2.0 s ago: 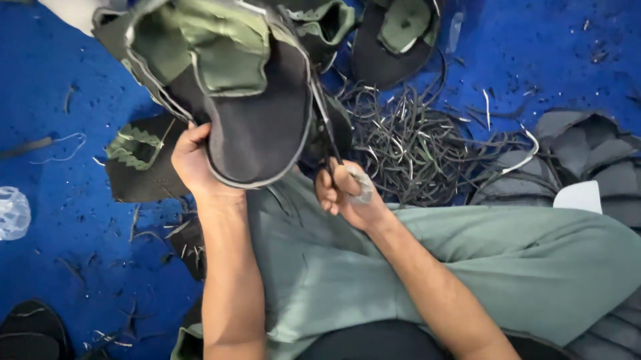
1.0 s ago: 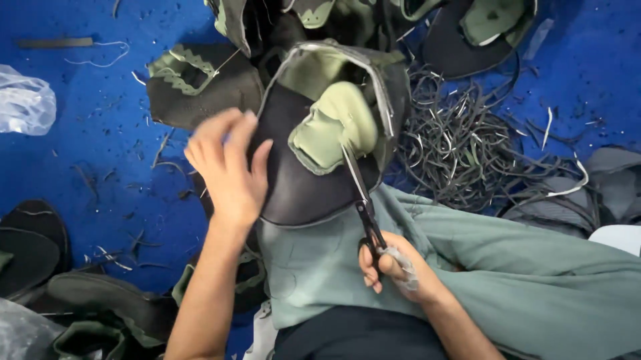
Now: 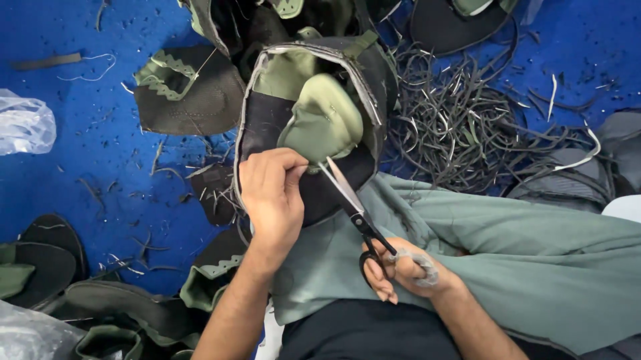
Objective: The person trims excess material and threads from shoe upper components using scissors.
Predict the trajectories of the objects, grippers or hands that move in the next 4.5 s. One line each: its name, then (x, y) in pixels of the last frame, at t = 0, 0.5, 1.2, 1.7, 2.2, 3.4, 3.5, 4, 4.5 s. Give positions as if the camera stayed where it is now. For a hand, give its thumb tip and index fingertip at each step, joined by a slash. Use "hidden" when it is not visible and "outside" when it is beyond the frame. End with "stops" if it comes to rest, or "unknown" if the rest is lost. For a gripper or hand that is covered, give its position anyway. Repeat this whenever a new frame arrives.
black-handled scissors: (359, 218) (349, 215) (341, 219) (331, 212) (350, 211) (345, 163) (345, 172) (317, 162) (382, 146)
left hand: (303, 164)/(300, 163) (304, 161)/(298, 162) (263, 150)/(265, 146) (253, 146)/(243, 133) (251, 114)/(247, 118) (217, 116)/(210, 111) (231, 110)/(202, 95) (233, 91)/(232, 92) (245, 107)/(241, 100)
right hand: (407, 264)/(383, 271) (401, 255)/(378, 264) (390, 262)/(369, 272) (365, 256)/(359, 261) (398, 252)/(367, 260) (383, 213)/(362, 225) (370, 212)/(361, 227) (370, 195)/(338, 223) (365, 215)/(365, 219)

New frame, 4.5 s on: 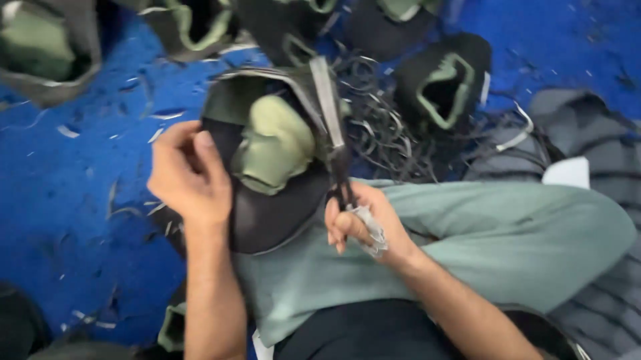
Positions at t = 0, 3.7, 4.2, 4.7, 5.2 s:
black-handled scissors: (338, 152) (218, 106) (222, 110) (248, 127) (253, 128)
nested stack of black and green shoe uppers: hidden outside outside (637, 282) outside
left hand: (201, 133)/(195, 127) (224, 109)/(218, 93) (243, 123)/(236, 106) (264, 147)/(254, 128) (271, 154)/(262, 152)
right hand: (332, 218)/(333, 223) outside/(545, 349) outside outside outside

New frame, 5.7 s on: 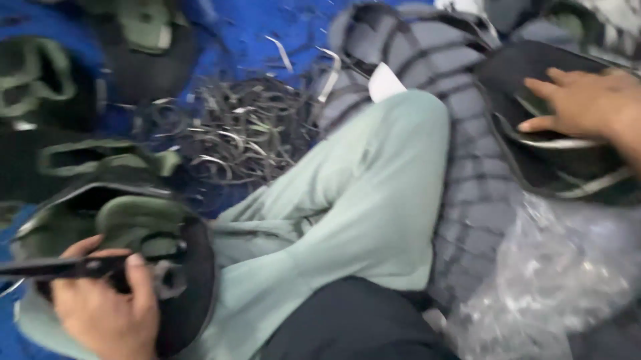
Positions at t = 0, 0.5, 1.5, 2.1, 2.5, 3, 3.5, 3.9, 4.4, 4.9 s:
black-handled scissors: (92, 267) (61, 308) (207, 163) (240, 98) (211, 120) (215, 116) (238, 87) (174, 213) (194, 187) (207, 181)
black shoe upper with green lining: (125, 260) (125, 260) (155, 245) (154, 166) (156, 215) (162, 231) (184, 232) (95, 267) (116, 251) (62, 275)
left hand: (130, 262)/(119, 263) (93, 287)/(91, 288) (249, 327)/(237, 313) (24, 208)/(79, 168) (37, 155)/(86, 126) (92, 150)/(101, 128) (121, 165)/(120, 161) (25, 206)/(25, 197) outside outside
right hand: (518, 128)/(522, 78) (155, 288)/(137, 273) (205, 217)/(201, 198) (237, 163)/(236, 142) (225, 183)/(213, 168) (216, 180)/(218, 170) (222, 146)/(229, 138) (200, 250)/(195, 236) (208, 226)/(221, 219) (226, 217)/(231, 206)

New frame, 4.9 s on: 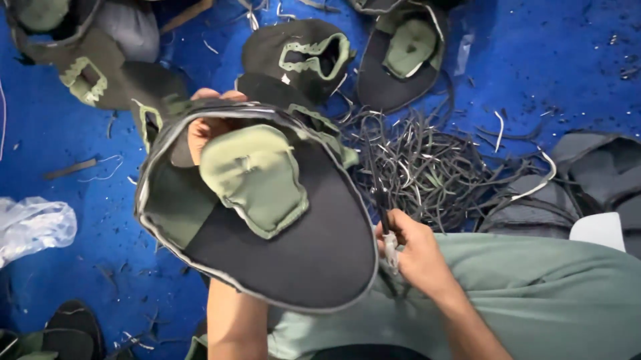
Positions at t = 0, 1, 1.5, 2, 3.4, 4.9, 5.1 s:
black-handled scissors: (381, 200) (437, 172) (418, 179) (484, 172) (512, 178) (311, 275) (299, 271)
black shoe upper with green lining: (260, 205) (333, 230) (330, 222) (316, 102) (346, 191) (262, 233) (266, 230)
left hand: (191, 125)/(192, 84) (363, 156)/(362, 162) (341, 156)/(333, 128) (333, 155)/(338, 140) (290, 187)/(291, 152) (234, 232)/(224, 217) (236, 229)/(231, 231)
right hand: (374, 240)/(383, 234) (407, 219)/(402, 199) (395, 225)/(398, 220) (422, 210)/(431, 194) (453, 202)/(455, 191) (344, 310)/(347, 325) (348, 297)/(337, 320)

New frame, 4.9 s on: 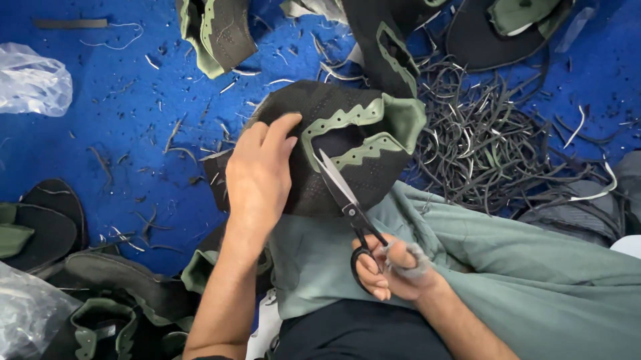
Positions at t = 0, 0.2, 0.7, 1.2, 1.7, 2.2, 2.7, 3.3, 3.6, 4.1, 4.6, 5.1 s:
black-handled scissors: (353, 211) (345, 203) (344, 201) (438, 161) (517, 130) (550, 146) (553, 149) outside outside (546, 160) (515, 149) (495, 159)
black shoe upper with green lining: (330, 148) (333, 147) (335, 148) (335, 148) (392, 145) (466, 163) (484, 154) (550, 154) (611, 106) (489, 119) (463, 122) (465, 109)
left hand: (291, 142)/(287, 120) (292, 140)/(289, 139) (284, 152)/(281, 152) (266, 132)/(247, 117) (374, 145)/(363, 91) (499, 136)/(509, 121) (508, 91)/(511, 86) (542, 87)/(540, 73) (577, 38)/(575, 42) (482, 82)/(472, 89) (467, 63)/(441, 74) (447, 48)/(428, 59)
right hand: (391, 250)/(377, 268) (403, 237)/(370, 260) (400, 243)/(370, 256) (412, 194)/(427, 192) (438, 152)/(450, 141) (491, 166)/(513, 168) (491, 174)/(510, 160) (571, 171)/(609, 178) (615, 167)/(630, 163) (500, 159)/(495, 151) (471, 179)/(495, 175) (476, 189)/(510, 195)

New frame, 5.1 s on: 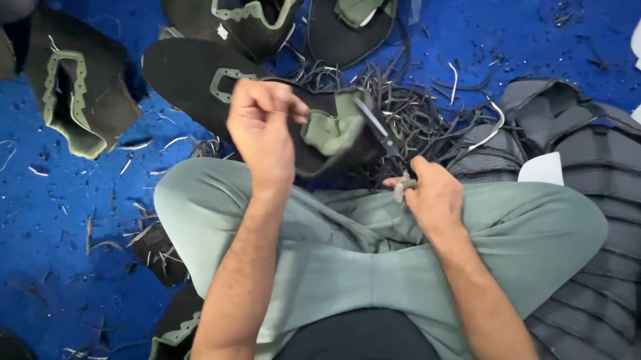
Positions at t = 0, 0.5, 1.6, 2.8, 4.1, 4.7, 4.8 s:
black-handled scissors: (391, 148) (411, 130) (420, 145) (416, 139) (450, 146) (437, 142) (413, 148)
black shoe upper with green lining: (320, 130) (323, 131) (335, 82) (379, 115) (368, 114) (354, 112) (324, 96)
left hand: (279, 86)/(266, 102) (380, 152)/(360, 144) (330, 137)/(320, 99) (406, 160)/(336, 74) (386, 156)/(354, 117) (371, 148)/(339, 129) (350, 140)/(311, 132)
right hand: (386, 180)/(415, 175) (398, 160)/(408, 154) (397, 177)/(430, 168) (380, 167)/(398, 142) (387, 174)/(408, 163) (385, 171)/(400, 164) (383, 174)/(401, 170)

